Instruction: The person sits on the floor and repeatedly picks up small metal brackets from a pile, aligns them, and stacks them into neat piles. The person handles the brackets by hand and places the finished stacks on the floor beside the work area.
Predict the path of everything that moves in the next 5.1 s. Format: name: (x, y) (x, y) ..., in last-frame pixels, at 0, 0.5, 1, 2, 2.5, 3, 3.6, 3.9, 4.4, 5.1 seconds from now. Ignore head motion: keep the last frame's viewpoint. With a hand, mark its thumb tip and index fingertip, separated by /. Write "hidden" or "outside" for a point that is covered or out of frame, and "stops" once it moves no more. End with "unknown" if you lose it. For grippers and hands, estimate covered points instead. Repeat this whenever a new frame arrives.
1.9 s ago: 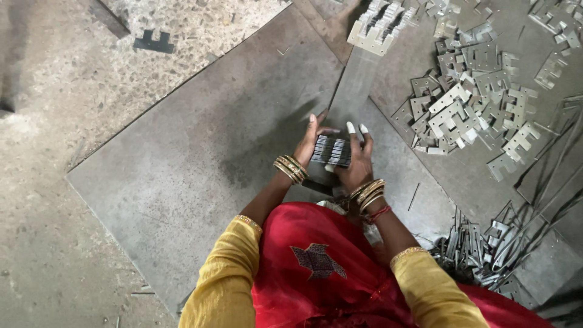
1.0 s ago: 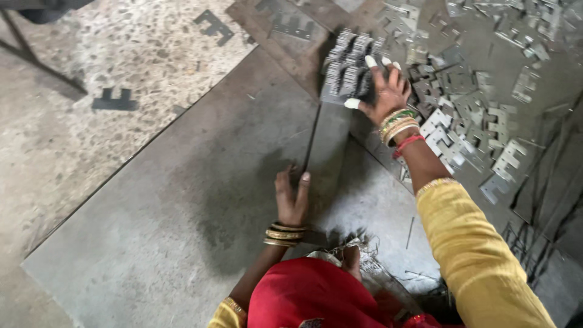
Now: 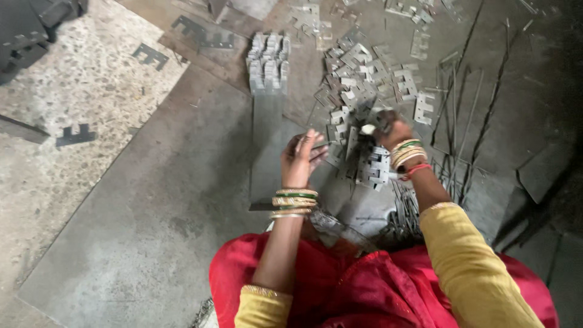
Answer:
loose bunch of E-shaped metal brackets: hidden hidden (347, 167) (340, 162) (343, 159) (346, 163) (337, 156) (341, 160) (338, 160) (328, 157)
left hand: (311, 132)/(315, 135) (333, 139)/(332, 144) (341, 139)/(359, 151) (340, 142)/(343, 150) (342, 140)/(346, 138) (338, 139)/(356, 149) (329, 134)/(336, 135) (334, 137)/(343, 144) (324, 135)/(344, 140) (308, 132)/(323, 134)
right hand: (372, 134)/(379, 118) (387, 172)/(400, 162) (380, 171)/(391, 156) (384, 179)/(389, 172) (386, 176)/(401, 169) (389, 165)/(400, 150) (395, 168)/(404, 161) (379, 184)/(378, 168) (371, 168)/(378, 153) (381, 155)/(384, 148)

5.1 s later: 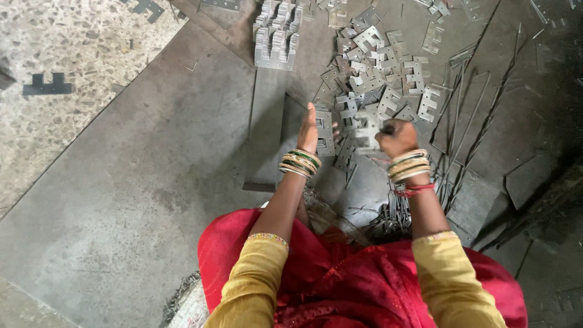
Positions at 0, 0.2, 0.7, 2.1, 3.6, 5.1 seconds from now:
loose bunch of E-shaped metal brackets: (323, 133) (331, 135) (328, 126) (326, 132) (307, 128) (326, 138)
left hand: (307, 104)/(320, 109) (309, 107)/(319, 114) (316, 103)/(321, 102) (306, 101)/(330, 110) (307, 105)/(303, 107) (304, 104)/(338, 120)
right hand: (378, 137)/(381, 130) (357, 144)/(368, 139) (337, 163)/(359, 154) (340, 156)/(343, 145) (384, 64)/(388, 53) (387, 122)/(387, 106)

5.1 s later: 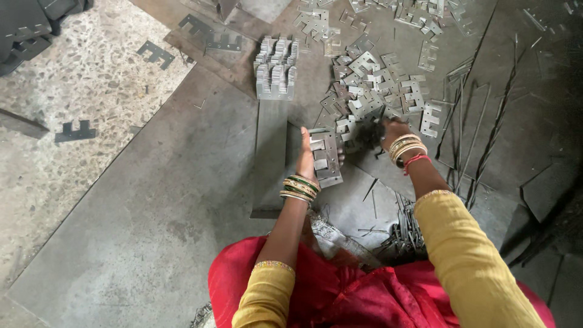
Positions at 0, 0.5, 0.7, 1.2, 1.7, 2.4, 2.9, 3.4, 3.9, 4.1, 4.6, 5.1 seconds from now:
left hand: (301, 128)/(335, 141) (302, 128)/(331, 140) (304, 130)/(333, 141) (306, 130)/(337, 141) (307, 129)/(337, 144) (311, 130)/(342, 147) (305, 129)/(332, 142) (296, 129)/(325, 139) (289, 129)/(318, 138) (291, 128)/(317, 139) (302, 130)/(320, 137) (310, 130)/(316, 135)
right hand: (387, 139)/(385, 123) (385, 150)/(393, 147) (368, 155)/(384, 150) (377, 154)/(383, 146) (382, 170)/(390, 153) (376, 177)/(370, 152) (377, 159)/(376, 147) (348, 152)/(333, 132) (359, 165)/(357, 147) (371, 158)/(368, 146) (355, 174)/(380, 157) (375, 146)/(374, 137)

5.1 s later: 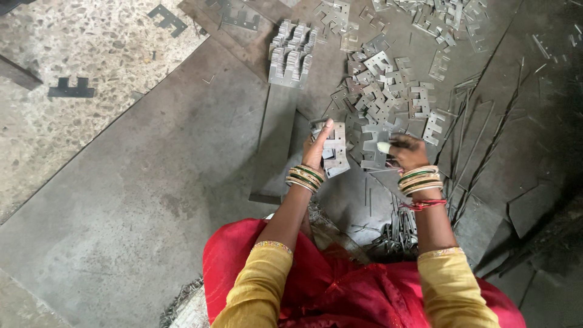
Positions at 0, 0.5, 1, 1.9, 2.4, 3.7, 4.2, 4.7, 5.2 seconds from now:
loose bunch of E-shaped metal brackets: (332, 149) (331, 147) (328, 149) (327, 150) (336, 150) (343, 156) (339, 153) stops
left hand: (330, 121)/(334, 127) (333, 121)/(339, 128) (330, 124)/(331, 129) (305, 120)/(333, 129) (320, 122)/(339, 130) (348, 139)/(350, 137) (340, 128)/(345, 133) (332, 125)/(341, 132) (339, 129)/(342, 133)
right hand: (386, 146)/(387, 138) (365, 152)/(368, 135) (357, 156)/(365, 138) (349, 148)/(360, 140) (382, 161)/(399, 156) (425, 149)/(436, 134) (387, 158)/(393, 143) (361, 162)/(353, 146) (397, 157)/(393, 146)

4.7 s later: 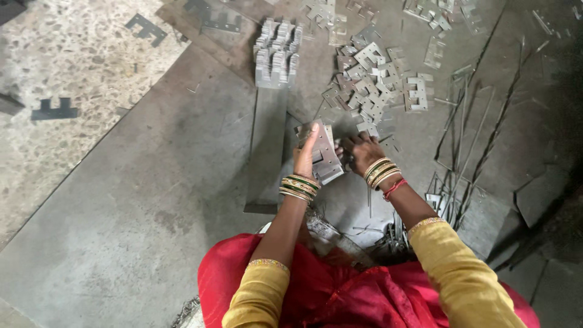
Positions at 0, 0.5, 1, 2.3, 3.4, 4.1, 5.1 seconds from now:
left hand: (315, 127)/(327, 132) (323, 131)/(328, 134) (329, 138)/(336, 143) (306, 130)/(329, 141) (313, 125)/(313, 124) (307, 129)/(313, 130) (316, 130)/(321, 128)
right hand: (352, 160)/(343, 144) (386, 154)/(381, 143) (412, 178)/(404, 165) (364, 173)/(366, 152) (328, 82)/(370, 64) (360, 130)/(379, 114) (359, 136)/(354, 129)

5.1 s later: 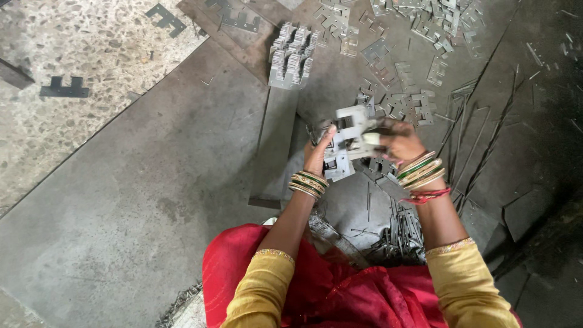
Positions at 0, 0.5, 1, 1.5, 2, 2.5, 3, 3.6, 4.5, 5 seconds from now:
left hand: (332, 130)/(335, 129) (323, 124)/(339, 130) (313, 126)/(338, 134) (319, 126)/(342, 134) (325, 128)/(342, 135) (335, 133)/(339, 136) (341, 135)/(344, 139) (336, 136)/(344, 143) (325, 129)/(340, 137) (335, 136)/(341, 137)
right hand: (372, 139)/(367, 132) (384, 171)/(389, 150) (414, 150)/(421, 141) (428, 178)/(432, 171) (405, 150)/(419, 157) (417, 157)/(431, 149) (413, 146)/(414, 133) (385, 142)/(389, 130) (386, 127)/(386, 112) (372, 128)/(384, 123)

